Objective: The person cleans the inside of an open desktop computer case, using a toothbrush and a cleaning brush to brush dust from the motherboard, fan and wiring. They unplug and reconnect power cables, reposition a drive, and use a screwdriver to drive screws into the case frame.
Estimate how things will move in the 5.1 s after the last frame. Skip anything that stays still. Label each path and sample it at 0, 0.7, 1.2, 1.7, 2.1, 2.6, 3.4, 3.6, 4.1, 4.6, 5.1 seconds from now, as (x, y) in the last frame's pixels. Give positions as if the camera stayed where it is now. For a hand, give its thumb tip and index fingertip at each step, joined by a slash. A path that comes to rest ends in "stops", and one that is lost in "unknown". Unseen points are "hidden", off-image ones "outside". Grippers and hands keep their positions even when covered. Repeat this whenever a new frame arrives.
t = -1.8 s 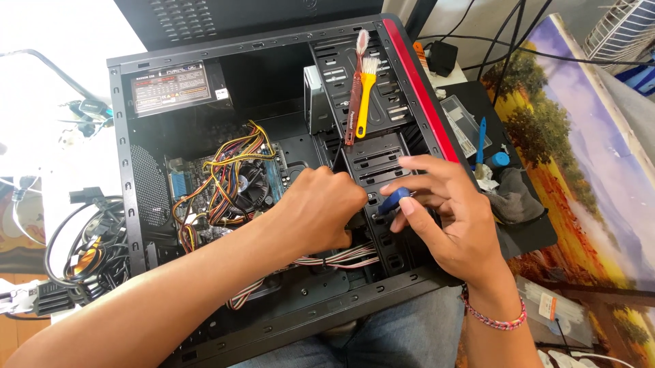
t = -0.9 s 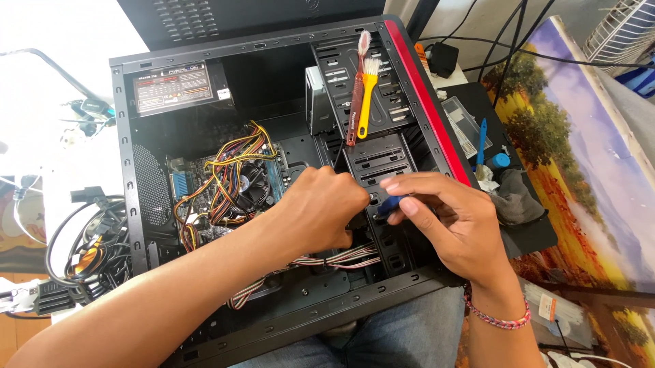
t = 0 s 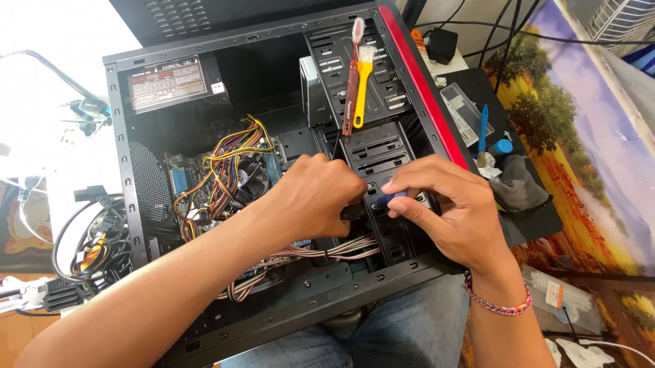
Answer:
blue-handled screwdriver: (388, 200) (386, 201) (391, 198) (391, 194) (389, 197) (390, 184) (388, 198) stops
left hand: (342, 225)/(339, 204) (342, 225)/(343, 205) (343, 226)/(340, 205) (339, 226)/(339, 207) (351, 208)/(355, 192) (381, 207)/(387, 177) (331, 234)/(326, 200) (328, 218)/(326, 207) (328, 231)/(317, 209) (325, 228)/(313, 212) (324, 228)/(313, 210)
right hand: (393, 201)/(389, 189) (394, 204)/(396, 193) (402, 195)/(393, 186) (403, 194)/(388, 180) (396, 198)/(391, 180) (396, 195)/(399, 169) (401, 194)/(394, 181) (401, 194)/(398, 170) (408, 190)/(394, 183) (406, 191)/(391, 180) (405, 196)/(399, 182)

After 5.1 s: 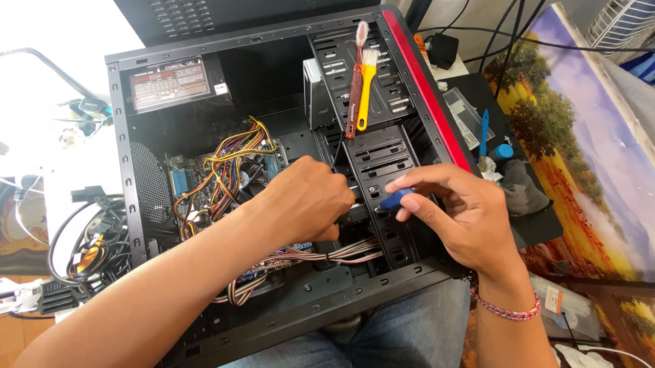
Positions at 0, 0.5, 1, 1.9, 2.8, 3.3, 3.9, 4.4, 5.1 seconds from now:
blue-handled screwdriver: (394, 199) (397, 203) (398, 199) (392, 204) (426, 188) (623, 189) (546, 195) (511, 198) (600, 185)
grey and yellow cloth: (523, 189) (523, 189) (523, 189) (523, 189) (523, 189) (523, 189) (530, 192) (531, 198) (557, 182)
left hand: (326, 230)/(315, 212) (326, 230)/(316, 212) (327, 235)/(314, 212) (329, 237)/(318, 211) (357, 234)/(341, 213) (456, 201)/(470, 176) (498, 167)/(494, 155) (490, 150)/(488, 154) (505, 145)/(509, 139)
right hand: (408, 198)/(402, 183) (408, 204)/(403, 186) (407, 200)/(402, 180) (411, 201)/(403, 193) (416, 185)/(435, 176) (624, 170)/(631, 149) (490, 207)/(490, 176) (492, 198)/(498, 195) (571, 174)/(602, 157)

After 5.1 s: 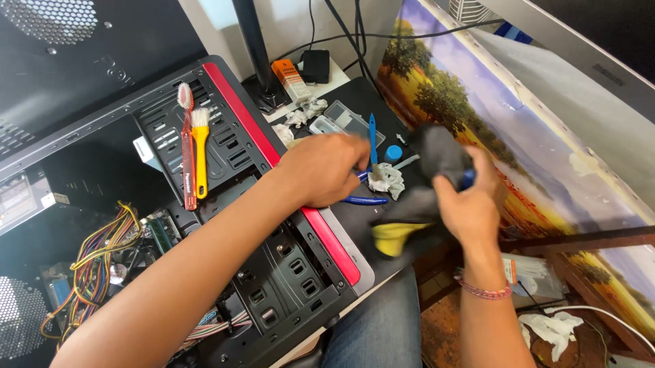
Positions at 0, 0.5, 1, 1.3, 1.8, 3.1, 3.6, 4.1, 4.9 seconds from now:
blue-handled screwdriver: (468, 179) (432, 171) (430, 183) (443, 192) (352, 232) (230, 290) (221, 292) (217, 289) (229, 285)
grey and yellow cloth: (425, 189) (330, 165) stops
metal tweezers: (406, 162) (404, 167) (410, 179) (415, 185) (220, 235) (197, 292) (206, 303) (172, 276) (150, 285)
left hand: (352, 176)/(356, 166) (356, 182)/(353, 171) (359, 185)/(360, 178) (351, 181)/(346, 174) (242, 259)/(237, 219) (194, 317)/(185, 294) (183, 314)/(179, 306) (136, 300)/(154, 281) (159, 298)/(141, 281)
right hand: (440, 175)/(461, 150) (415, 164)/(415, 155) (415, 186)/(424, 180) (428, 191)/(434, 176) (306, 226)/(311, 209) (201, 284)/(197, 277) (204, 276)/(185, 268) (186, 277)/(199, 265) (201, 279)/(200, 268)

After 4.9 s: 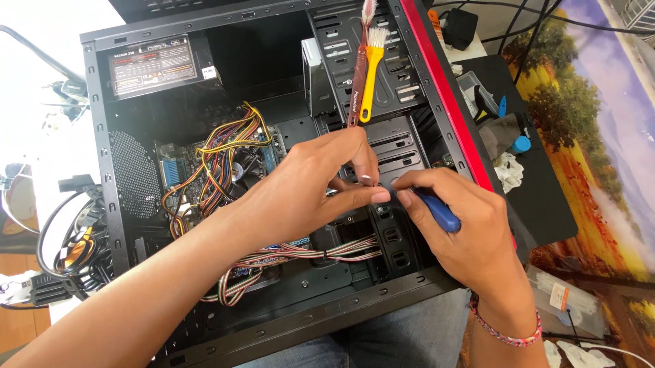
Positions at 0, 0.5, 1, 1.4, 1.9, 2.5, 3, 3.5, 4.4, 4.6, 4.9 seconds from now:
blue-handled screwdriver: (437, 210) (421, 222) (424, 222) (433, 218) (430, 220) stops
metal tweezers: (366, 181) (370, 182) (383, 178) (380, 196) (379, 208) (387, 211) (395, 201) (400, 199) (401, 200) (402, 202) (389, 215)
left hand: (384, 196)/(361, 174) (390, 196)/(363, 175) (386, 199)/(373, 173) (380, 211)/(366, 188) (383, 219)/(369, 199) (390, 220)/(377, 202) (393, 218)/(379, 200) (391, 218)/(387, 201) (397, 215)/(395, 193) (395, 216)/(385, 203) (385, 221)/(376, 207)
right hand: (402, 195)/(404, 183) (384, 220)/(392, 198) (384, 218)/(391, 192) (398, 204)/(401, 181) (393, 210)/(399, 189) (392, 213)/(399, 186) (392, 213)/(400, 185) (393, 212)/(402, 184) (397, 212)/(400, 187) (400, 213)/(402, 185) (400, 205)/(398, 187)

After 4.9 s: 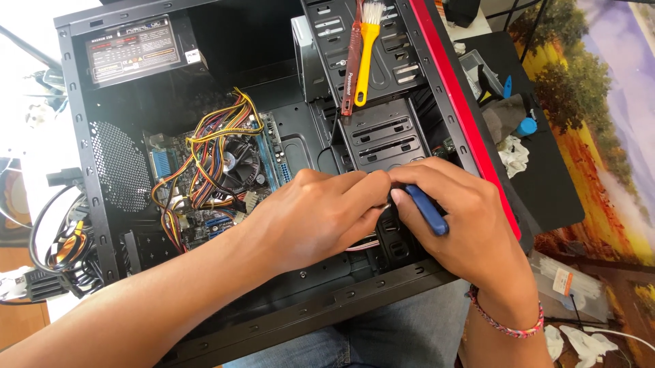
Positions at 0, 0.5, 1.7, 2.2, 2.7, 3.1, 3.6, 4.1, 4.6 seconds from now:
blue-handled screwdriver: (425, 208) (427, 209) (426, 209) (426, 209) (426, 209) (425, 209) (417, 180) (415, 182) (411, 182)
metal tweezers: (384, 206) (376, 213) (372, 226) (362, 218) (354, 210) (348, 205) (342, 204) stops
left hand: (380, 213)/(370, 199) (376, 219)/(367, 203) (376, 229)/(364, 217) (373, 220)/(361, 210) (360, 214)/(348, 214) (359, 205)/(336, 205) (352, 206)/(325, 204) (354, 206)/(330, 201) (353, 205)/(330, 201)
right hand: (396, 195)/(394, 176) (399, 193)/(397, 177) (398, 194)/(392, 177) (396, 194)/(393, 179) (397, 193)/(391, 178) (397, 191)/(390, 178) (390, 193)/(408, 164) (396, 180)/(406, 173) (391, 183)/(403, 175)

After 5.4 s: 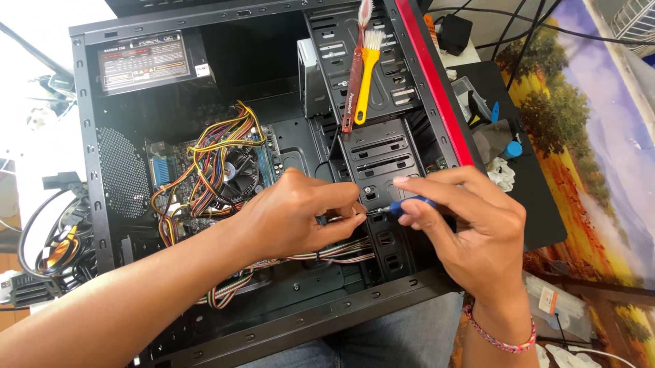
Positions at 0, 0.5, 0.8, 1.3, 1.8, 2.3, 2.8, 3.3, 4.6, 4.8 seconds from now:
blue-handled screwdriver: (405, 205) (403, 204) (399, 208) (399, 208) (403, 203) (403, 200) (403, 204) (405, 200) (421, 198) (421, 198)
metal tweezers: (346, 217) (346, 218) (345, 219) (343, 219) (341, 222) (334, 221) (334, 217) (333, 210) hidden hidden
left hand: (359, 221)/(341, 216) (361, 220)/(339, 215) (360, 222)/(342, 217) (359, 224)/(349, 216) (361, 224)/(350, 221) (359, 224)/(351, 220) (357, 222)/(348, 214) (352, 215)/(349, 207) (345, 238)/(355, 226) (347, 239)/(357, 226)
right hand: (407, 199)/(405, 179) (418, 203)/(426, 193) (419, 206)/(421, 194) (430, 206)/(415, 198) (432, 198)/(426, 186) (430, 198)/(424, 184) (429, 202)/(421, 189) (426, 196)/(424, 177) (437, 189)/(442, 175) (437, 191)/(441, 176)

